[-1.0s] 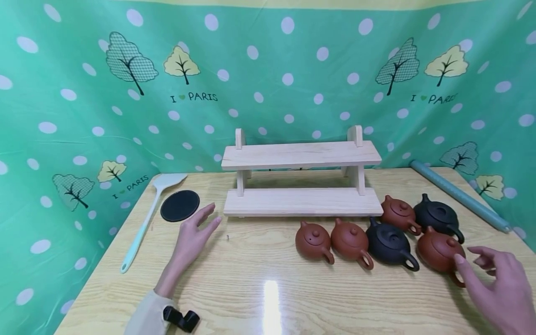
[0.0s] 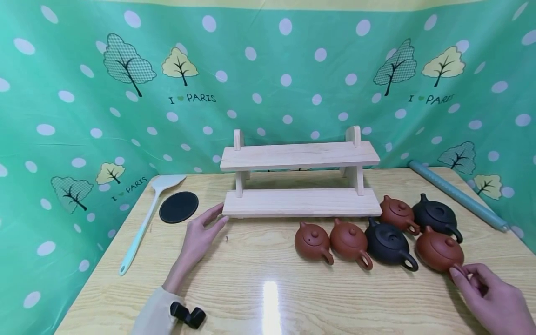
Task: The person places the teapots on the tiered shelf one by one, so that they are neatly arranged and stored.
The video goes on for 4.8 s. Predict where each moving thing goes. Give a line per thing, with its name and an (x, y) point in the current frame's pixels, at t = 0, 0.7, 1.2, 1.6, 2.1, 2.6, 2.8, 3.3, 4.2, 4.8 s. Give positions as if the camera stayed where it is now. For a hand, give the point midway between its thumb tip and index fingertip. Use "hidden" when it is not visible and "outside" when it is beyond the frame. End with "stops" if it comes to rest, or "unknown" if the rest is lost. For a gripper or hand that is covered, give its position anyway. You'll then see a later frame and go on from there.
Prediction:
reddish-brown clay teapot: (439, 251) (439, 250) (441, 248) (444, 246) (441, 239) (431, 231) (426, 227) (408, 220) (375, 207) (358, 199)
right hand: (460, 275) (463, 273) (470, 271) (475, 269) (474, 262) (460, 252) (454, 249) (435, 237) (398, 222) (380, 212)

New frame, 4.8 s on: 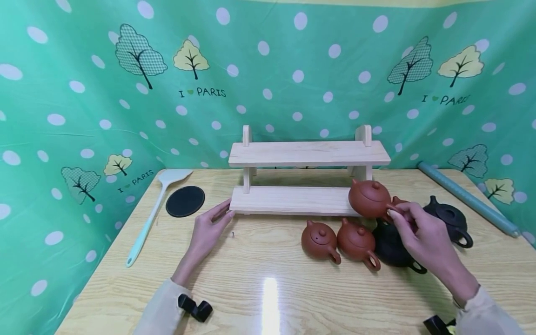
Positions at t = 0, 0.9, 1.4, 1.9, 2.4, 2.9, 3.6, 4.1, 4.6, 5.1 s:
reddish-brown clay teapot: (369, 199) (350, 187) (342, 182) (334, 177) (325, 172) (314, 166) (302, 160) (296, 155) (292, 151) (288, 149)
right hand: (391, 213) (371, 202) (362, 196) (354, 191) (344, 185) (333, 178) (319, 169) (311, 164) (306, 160) (300, 157)

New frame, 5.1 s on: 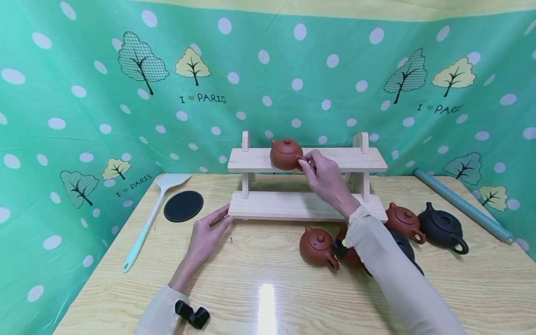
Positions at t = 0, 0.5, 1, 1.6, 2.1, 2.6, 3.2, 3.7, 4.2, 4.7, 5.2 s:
right hand: (298, 163) (295, 159) (293, 157) (291, 157) (300, 158) (318, 169) (341, 187) (360, 199) (379, 214) (393, 226) (404, 237)

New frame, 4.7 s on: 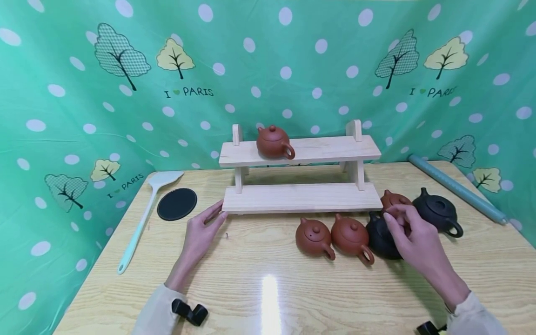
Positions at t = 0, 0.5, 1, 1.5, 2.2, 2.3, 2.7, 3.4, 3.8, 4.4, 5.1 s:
right hand: (387, 215) (398, 225) (408, 232) (413, 238) (409, 250) (408, 251) (408, 255) (409, 258) (410, 256) (414, 253) (417, 247)

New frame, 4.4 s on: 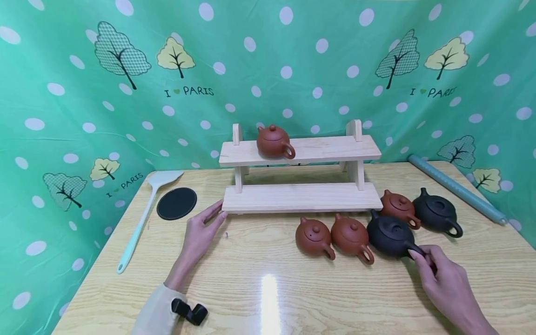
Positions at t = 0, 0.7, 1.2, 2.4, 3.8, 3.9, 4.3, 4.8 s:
black clay teapot: (390, 236) (390, 227) (386, 219) (366, 204) (348, 186) (348, 185) (345, 180) (341, 174)
right hand: (414, 253) (417, 247) (413, 239) (390, 220) (372, 200) (371, 199) (368, 194) (365, 187)

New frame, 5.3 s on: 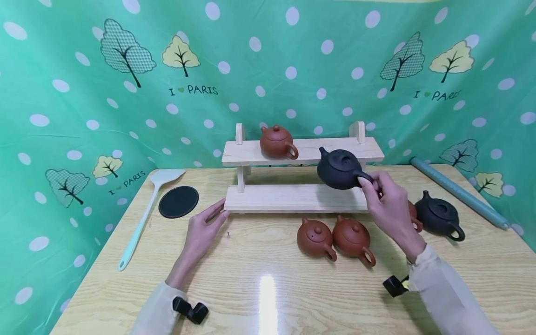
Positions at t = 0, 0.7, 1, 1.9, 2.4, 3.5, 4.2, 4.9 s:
black clay teapot: (339, 169) (333, 159) (330, 157) (322, 150) (321, 147) (316, 143) stops
right hand: (363, 182) (356, 171) (351, 167) (342, 159) (338, 155) (331, 150) (328, 147) (335, 151)

